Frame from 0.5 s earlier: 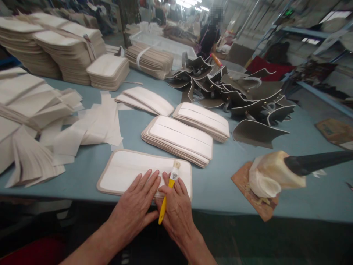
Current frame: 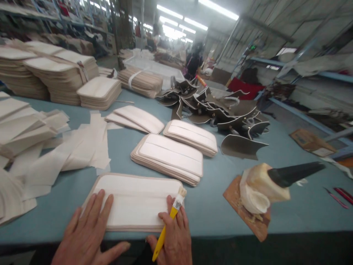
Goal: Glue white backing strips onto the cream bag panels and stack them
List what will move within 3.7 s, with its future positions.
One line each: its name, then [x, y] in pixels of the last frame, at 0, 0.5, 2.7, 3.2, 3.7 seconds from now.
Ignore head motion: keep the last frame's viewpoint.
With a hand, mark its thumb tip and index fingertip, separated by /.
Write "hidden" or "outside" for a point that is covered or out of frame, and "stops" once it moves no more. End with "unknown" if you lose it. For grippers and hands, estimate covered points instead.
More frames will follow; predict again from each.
yellow-handled glue brush: [170, 220] hidden [198, 231] [197, 211] [199, 205]
white backing strip: [137, 202] [151, 199] hidden hidden hidden
cream bag panel: [170, 155] [170, 155] [122, 223] [132, 207] [138, 204]
left hand: [124, 238]/[113, 199] [138, 171]/[136, 154] [77, 202]/[74, 197] [88, 191]/[85, 190] [92, 191]/[91, 188]

